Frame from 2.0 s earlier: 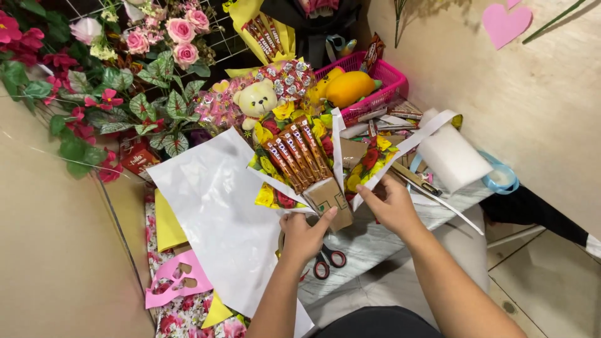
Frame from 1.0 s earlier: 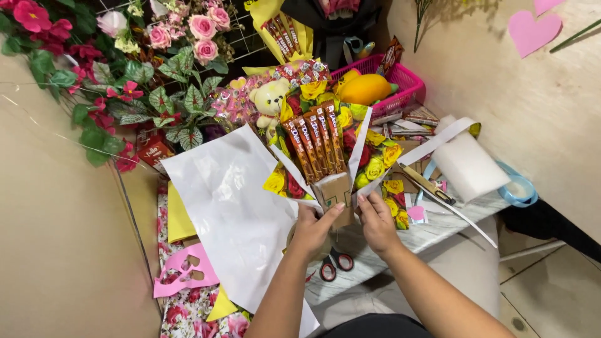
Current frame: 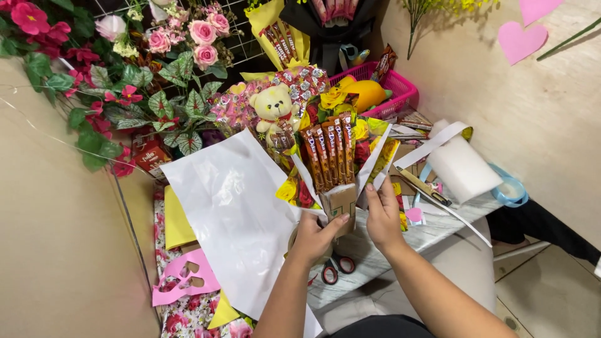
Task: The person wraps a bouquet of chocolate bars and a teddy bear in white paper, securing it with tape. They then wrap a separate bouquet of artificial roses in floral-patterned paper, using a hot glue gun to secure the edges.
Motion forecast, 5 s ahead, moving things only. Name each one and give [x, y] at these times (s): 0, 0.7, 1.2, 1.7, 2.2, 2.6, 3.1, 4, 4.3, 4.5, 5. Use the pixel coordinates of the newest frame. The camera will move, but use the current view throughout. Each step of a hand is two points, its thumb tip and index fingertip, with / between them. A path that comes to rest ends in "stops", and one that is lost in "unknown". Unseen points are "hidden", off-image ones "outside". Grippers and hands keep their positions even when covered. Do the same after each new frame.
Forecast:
chocolate bar bouquet with cardboard base: [332, 164] [338, 166] [324, 164] stops
folded rose-print paper piece: [382, 164] [393, 162] [385, 165] [382, 167] [371, 168] [368, 167] [369, 165] [369, 166] [369, 166] [371, 165] [374, 163]
left hand: [350, 221]/[337, 196] [347, 225]/[332, 198] [350, 216]/[325, 194] stops
right hand: [371, 187]/[378, 162] [376, 179]/[385, 173] [360, 187]/[378, 164] [357, 191]/[370, 166] [353, 201]/[356, 180] [352, 203]/[355, 185] [355, 197]/[346, 200] [355, 200]/[356, 197] stops

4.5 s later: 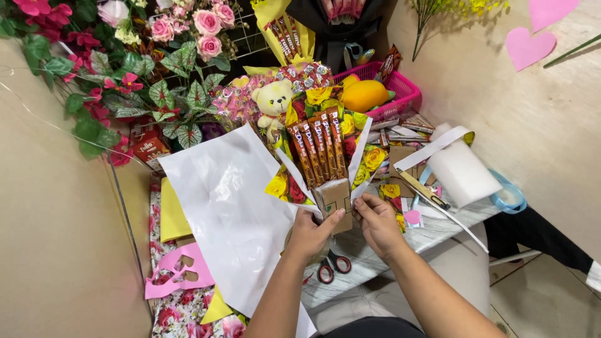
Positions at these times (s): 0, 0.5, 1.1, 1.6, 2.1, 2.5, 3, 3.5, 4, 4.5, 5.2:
left hand: [345, 216]/[322, 191] [344, 216]/[323, 192] [345, 213]/[323, 192] [347, 215]/[324, 192] [345, 216]/[323, 192] [349, 215]/[325, 193] [349, 221]/[330, 197] [347, 220]/[330, 196] [349, 221]/[331, 195] [349, 224]/[329, 198] [349, 223]/[332, 200]
right hand: [356, 198]/[354, 197] [351, 197]/[355, 194] [351, 200]/[353, 200] [354, 197]/[356, 196] [350, 198]/[358, 186] [345, 201]/[353, 183] [347, 204]/[354, 186] [344, 204]/[344, 192] [344, 205]/[342, 196] [343, 204]/[342, 199] [345, 204]/[333, 202]

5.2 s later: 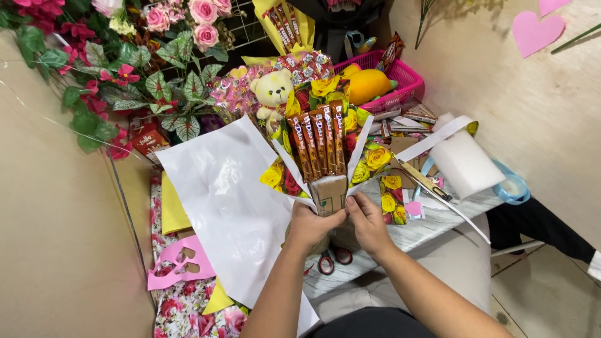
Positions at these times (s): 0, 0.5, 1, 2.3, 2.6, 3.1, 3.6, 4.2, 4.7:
chocolate bar bouquet with cardboard base: [321, 153] [321, 154] [321, 153] [321, 152] [319, 150] [311, 151] stops
folded rose-print paper piece: [373, 163] [371, 163] [371, 161] [372, 158] [371, 157] [361, 157] [356, 152] [359, 155] [360, 155]
left hand: [350, 216]/[332, 193] [348, 213]/[331, 190] [349, 212]/[331, 188] [351, 212]/[332, 190] [351, 213]/[329, 190] [345, 211]/[327, 189] [343, 211]/[320, 187] stops
right hand: [345, 196]/[333, 195] [348, 198]/[338, 193] [344, 200]/[336, 190] [344, 196]/[339, 185] [346, 193]/[337, 206] [352, 199]/[341, 191] [396, 120]/[396, 119] [394, 96]/[397, 101] [397, 95]/[399, 94]

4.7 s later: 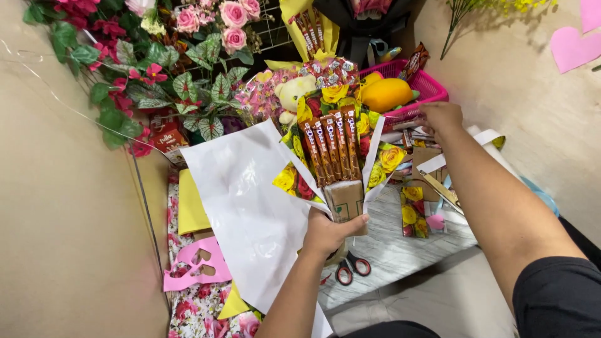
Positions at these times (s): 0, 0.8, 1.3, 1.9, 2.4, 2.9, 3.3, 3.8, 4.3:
strip of clear tape: hidden [418, 108] [422, 108] [375, 226] [375, 223] [372, 220] [369, 218] [368, 216] [366, 213]
right hand: [420, 104]/[422, 103] [419, 97]/[421, 97] [425, 97]/[429, 94] [389, 224]/[388, 224] [383, 220]/[383, 219] [378, 218]/[378, 217] [367, 213]/[368, 209] [365, 211]/[367, 208] [364, 209]/[369, 208]

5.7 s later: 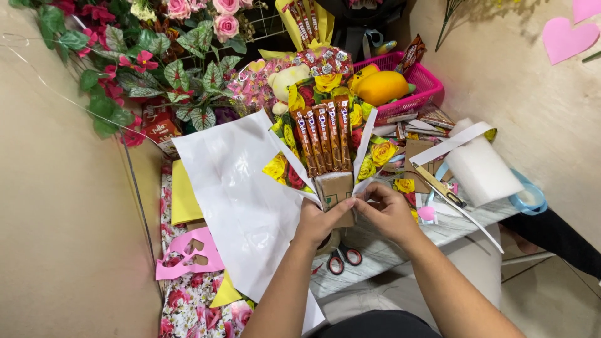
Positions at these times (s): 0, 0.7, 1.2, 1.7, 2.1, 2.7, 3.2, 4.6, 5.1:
folded rose-print paper piece: [377, 159] [379, 158] [378, 157] [377, 156] [376, 158] [377, 156] [371, 152] [377, 153] [393, 157]
left hand: [355, 204]/[338, 182] [352, 201]/[336, 182] [355, 199]/[338, 181] [354, 199]/[338, 180] [352, 200]/[338, 179] [352, 200]/[338, 179] [355, 192]/[337, 177] [359, 198]/[337, 183] [368, 201]/[344, 185]
right hand: [354, 202]/[360, 199] [355, 200]/[361, 198] [362, 193]/[361, 196] [363, 193]/[361, 195] [358, 193]/[360, 190] [361, 194]/[367, 183] [359, 204]/[353, 189] [359, 208]/[359, 191] [367, 198]/[357, 186]

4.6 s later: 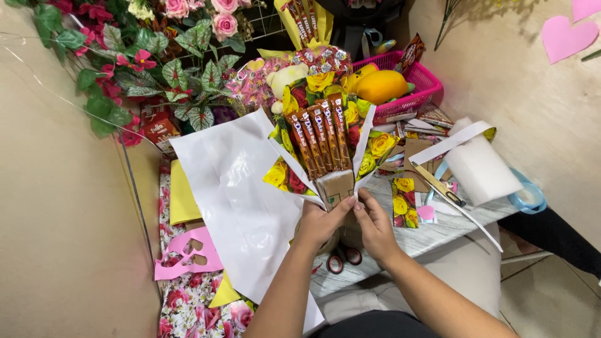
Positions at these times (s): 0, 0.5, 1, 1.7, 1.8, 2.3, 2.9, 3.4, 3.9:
chocolate bar bouquet with cardboard base: [324, 148] [333, 145] [330, 135] [353, 136] [351, 139] [348, 140] [338, 132] stops
folded rose-print paper piece: [377, 152] [393, 156] [390, 142] [408, 157] [403, 164] [374, 169] [335, 151] stops
left hand: [359, 198]/[336, 182] [367, 201]/[343, 184] [367, 197]/[358, 176] [361, 209]/[353, 178] [358, 211]/[354, 181] [352, 214]/[353, 191] [376, 210]/[349, 186] [361, 205]/[343, 195] [356, 203]/[339, 197]
right hand: [358, 208]/[358, 191] [366, 197]/[356, 185] [373, 197]/[368, 187] [373, 190]/[357, 190] [373, 191]/[357, 197] [371, 202]/[353, 199] [360, 197]/[369, 172] [355, 198]/[366, 177] [351, 196]/[362, 179]

